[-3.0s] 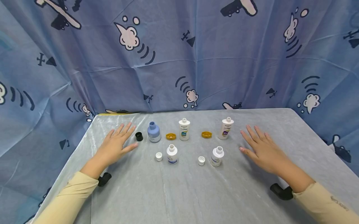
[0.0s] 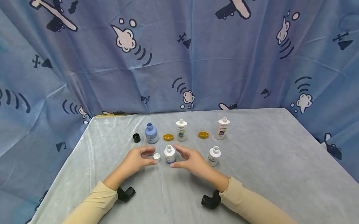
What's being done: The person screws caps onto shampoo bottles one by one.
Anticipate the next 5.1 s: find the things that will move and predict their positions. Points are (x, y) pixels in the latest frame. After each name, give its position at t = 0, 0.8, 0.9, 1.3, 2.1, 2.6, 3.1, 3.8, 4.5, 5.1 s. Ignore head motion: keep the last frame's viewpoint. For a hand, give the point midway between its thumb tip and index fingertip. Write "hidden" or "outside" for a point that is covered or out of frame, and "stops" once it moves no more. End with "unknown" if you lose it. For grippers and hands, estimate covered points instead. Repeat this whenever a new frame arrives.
small white bottle with blue label: (170, 155) (170, 154) (170, 154) (170, 154) (178, 149) (178, 149) (178, 148) (177, 150) (176, 152) (176, 152)
small white screw cap: (156, 157) (157, 156) (157, 156) (156, 156) (156, 137) (156, 138) (161, 141) (163, 144) (165, 147) (165, 146)
left hand: (163, 155) (165, 155) (165, 155) (165, 156) (165, 137) (163, 140) (168, 142) (170, 144) (173, 145) (172, 146)
right hand: (177, 154) (175, 153) (175, 152) (174, 152) (182, 147) (180, 148) (180, 148) (178, 149) (177, 151) (177, 152)

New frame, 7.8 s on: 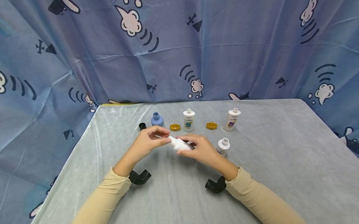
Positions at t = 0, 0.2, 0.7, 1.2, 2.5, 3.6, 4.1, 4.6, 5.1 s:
small white bottle with blue label: (182, 146) (182, 145) (183, 145) (183, 145) (183, 145) (183, 145) (182, 145) (178, 144) (175, 143)
small white screw cap: (172, 139) (172, 139) (172, 139) (172, 139) (172, 137) (173, 136) (173, 137) (170, 134) (168, 132)

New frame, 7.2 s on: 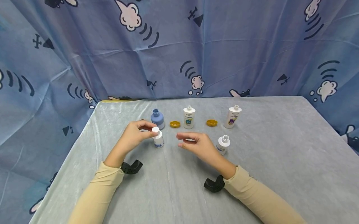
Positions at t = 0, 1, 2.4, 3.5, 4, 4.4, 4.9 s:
small white bottle with printed label: (223, 144) (223, 144) (223, 144) (223, 145) (222, 145) (224, 139) (218, 132)
small white screw cap: hidden (207, 150) (207, 150) (207, 149) (206, 150) (203, 141) (198, 132)
left hand: (164, 131) (162, 127) (215, 142) (216, 150) (215, 151) (211, 141) (207, 133)
right hand: (183, 140) (200, 129) (236, 132) (229, 144) (227, 143) (229, 136) (224, 130)

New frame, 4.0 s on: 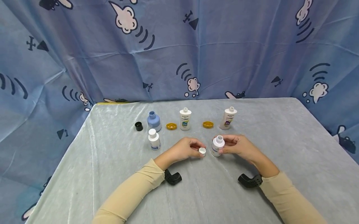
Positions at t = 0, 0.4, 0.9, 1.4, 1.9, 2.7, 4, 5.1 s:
small white bottle with printed label: (218, 146) (219, 140) (213, 133) (211, 136) (210, 138) (209, 142) (209, 146) (208, 146)
small white screw cap: (202, 151) (199, 142) (194, 134) (196, 132) (196, 131) (193, 131) (197, 136) (197, 134)
left hand: (211, 152) (207, 143) (203, 134) (203, 133) (202, 132) (202, 130) (205, 135) (204, 130)
right hand: (223, 144) (225, 138) (219, 132) (216, 133) (214, 135) (210, 139) (209, 144) (208, 144)

